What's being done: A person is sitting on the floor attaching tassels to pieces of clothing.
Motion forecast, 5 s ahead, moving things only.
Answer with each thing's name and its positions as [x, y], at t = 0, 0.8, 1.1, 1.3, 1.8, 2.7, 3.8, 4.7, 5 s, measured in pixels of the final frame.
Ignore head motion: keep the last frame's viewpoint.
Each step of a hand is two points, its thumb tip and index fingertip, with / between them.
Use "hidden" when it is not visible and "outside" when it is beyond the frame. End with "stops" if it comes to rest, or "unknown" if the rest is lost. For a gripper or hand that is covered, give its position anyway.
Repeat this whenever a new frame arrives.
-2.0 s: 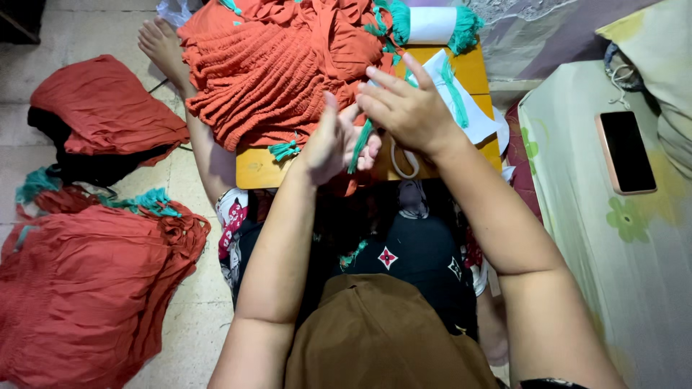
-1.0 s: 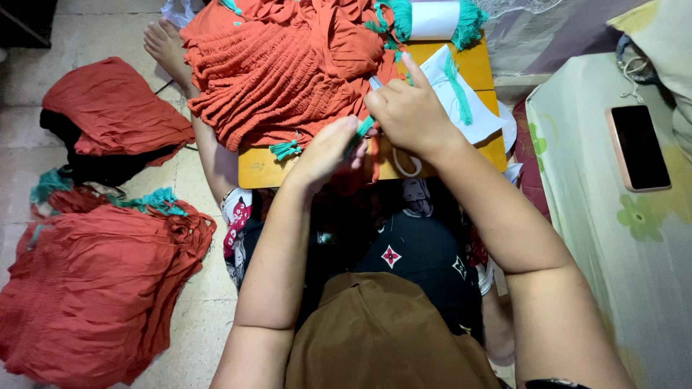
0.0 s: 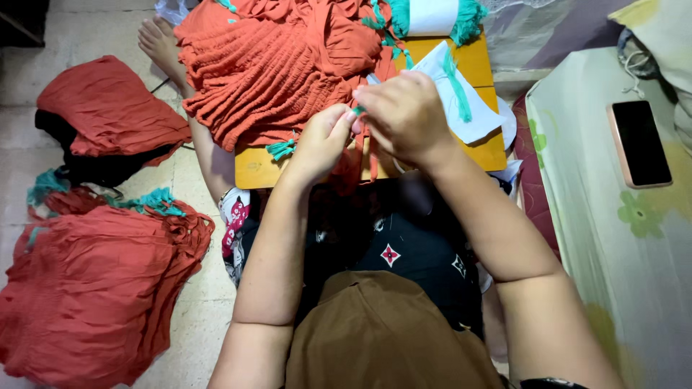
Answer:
teal yarn tassel: [358, 110] [364, 107] [358, 100] [357, 101] [356, 103] hidden [405, 99] [409, 100] [416, 94]
left hand: [352, 114]/[356, 132] [339, 141]/[354, 121] [357, 104]/[362, 81] [358, 106]/[374, 90] [357, 111]/[375, 109] [368, 118]/[371, 133] [365, 134]/[367, 141] [389, 151]/[379, 151] [393, 107]/[389, 109]
right hand: [358, 114]/[357, 97] [381, 89]/[369, 80] [364, 96]/[354, 90] [363, 96]/[350, 88] [355, 98]/[351, 91] [365, 108]/[362, 111] [421, 83]/[421, 83] [427, 84]/[426, 85] [433, 78]/[433, 79]

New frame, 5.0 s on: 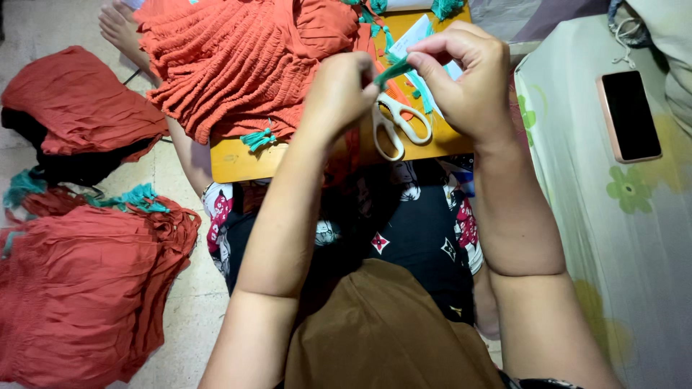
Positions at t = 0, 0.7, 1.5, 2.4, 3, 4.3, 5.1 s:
teal yarn tassel: [394, 71] [386, 73] [374, 83] [353, 95] [352, 104] [353, 113] hidden
orange garment strap: [353, 146] [349, 147] [342, 124] [337, 110] [345, 134] hidden hidden
left hand: [373, 87]/[369, 89] [352, 96]/[336, 108] [349, 101]/[348, 98] [350, 98]/[344, 99] [352, 112]/[353, 108] [347, 117]/[351, 110] [348, 117]/[352, 129]
right hand: [410, 53]/[411, 55] [399, 55]/[400, 57] [384, 65]/[382, 64] [368, 67]/[345, 91] [359, 107]/[358, 97] [362, 114]/[355, 110] [358, 117]/[356, 122]

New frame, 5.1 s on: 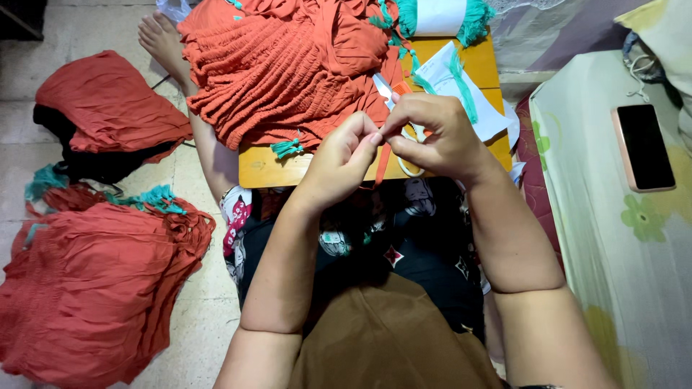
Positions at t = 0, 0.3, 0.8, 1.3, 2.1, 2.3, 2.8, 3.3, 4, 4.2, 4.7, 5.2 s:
teal yarn tassel: hidden hidden [380, 126] [371, 125] [382, 138] [383, 136] [383, 135] [382, 134] [369, 120] [367, 119] [376, 127] [371, 126]
left hand: [376, 133]/[379, 144] [378, 136]/[381, 146] [376, 128]/[374, 136] [370, 129]/[375, 133] [382, 139]/[373, 149] [378, 139]/[373, 148] [377, 127]/[379, 124] [374, 138]/[378, 141] [363, 118]/[370, 125] [358, 119]/[365, 126] [375, 129]/[370, 135] [367, 125]/[369, 136]
right hand: [388, 133]/[387, 137] [383, 133]/[375, 137] [399, 116]/[398, 115] [426, 150]/[431, 150] [368, 115]/[367, 109] [369, 116]/[370, 108] [365, 125]/[364, 112] [372, 120]/[374, 122] [366, 138]/[370, 121] [374, 137]/[371, 131] [368, 125]/[366, 118] [377, 137]/[372, 139]

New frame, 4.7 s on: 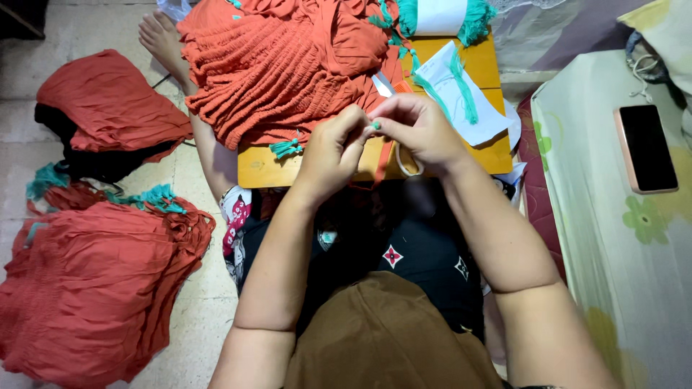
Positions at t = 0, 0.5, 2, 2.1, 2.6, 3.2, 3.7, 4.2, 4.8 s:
teal yarn tassel: [375, 125] [371, 124] [369, 123] [371, 126] [362, 134] [367, 129] [371, 134] [374, 139] [372, 145]
orange garment strap: hidden hidden [365, 175] [362, 174] [348, 167] [344, 173] [349, 177] hidden hidden
left hand: [375, 127]/[369, 133] [367, 123]/[368, 134] [389, 139]/[367, 121] [380, 130]/[368, 125] [344, 105]/[356, 107] [363, 120]/[367, 124] [372, 126]/[373, 124] [372, 129]/[371, 135] [375, 134]/[371, 143]
right hand: [367, 122]/[366, 116] [376, 135]/[372, 137] [379, 112]/[379, 117] [380, 112]/[378, 119] [380, 114]/[377, 122] [375, 123]/[367, 127] [375, 123]/[377, 123] [376, 129]/[375, 127] [377, 130]/[378, 135]

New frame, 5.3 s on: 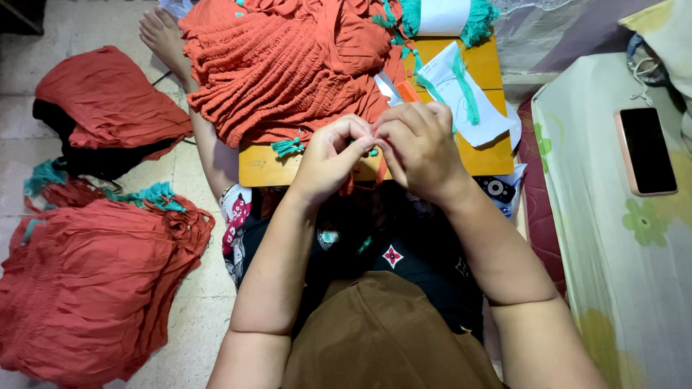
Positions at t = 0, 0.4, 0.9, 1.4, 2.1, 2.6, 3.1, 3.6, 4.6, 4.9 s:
teal yarn tassel: [373, 151] [372, 152] [370, 144] [374, 154] hidden hidden [368, 147] [373, 155] [367, 133] [379, 121]
orange garment strap: [349, 184] [349, 181] hidden hidden hidden hidden [350, 176] [352, 182] [355, 151] [356, 142]
left hand: [373, 138]/[371, 149] [374, 138]/[368, 150] [359, 132]/[359, 141] [361, 136]/[361, 140] [366, 140]/[367, 138] [360, 139]/[362, 143] [361, 144]/[366, 145] [361, 136]/[362, 142] [364, 135]/[366, 133] [364, 144]/[357, 128]
right hand: [373, 137]/[379, 136] [375, 139]/[374, 139] [388, 129]/[388, 137] [378, 136]/[378, 148] [369, 132]/[367, 131] [362, 147]/[364, 143] [371, 135]/[367, 135] [380, 131]/[375, 135] [362, 143]/[367, 127] [385, 114]/[377, 114]

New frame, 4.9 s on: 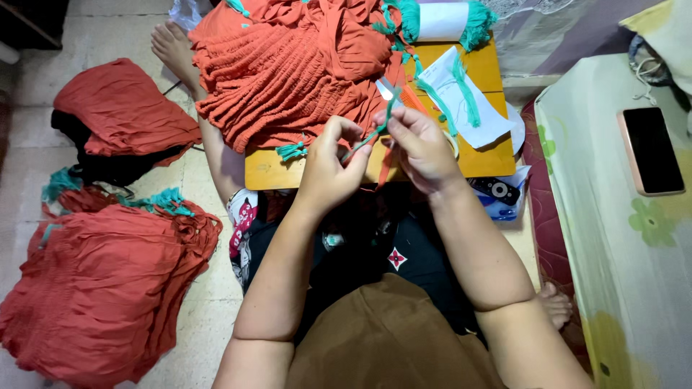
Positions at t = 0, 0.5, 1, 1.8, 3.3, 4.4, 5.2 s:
teal yarn tassel: [381, 125] [388, 123] [403, 133] [397, 134] [382, 131] [364, 134] [344, 128]
orange garment strap: [359, 146] [361, 140] [366, 146] [373, 121] [364, 140] [364, 140] [347, 122]
left hand: [366, 148]/[360, 132] [364, 139]/[366, 139] [352, 143]/[359, 133] [373, 144]/[374, 137] [368, 141]/[359, 147] [356, 156]/[353, 152] [339, 141]/[335, 135]
right hand: [386, 118]/[379, 118] [385, 126]/[375, 113] [370, 151]/[360, 143] [381, 119]/[378, 121] [417, 93]/[423, 92] [380, 141]/[383, 144] [359, 123]/[363, 123]

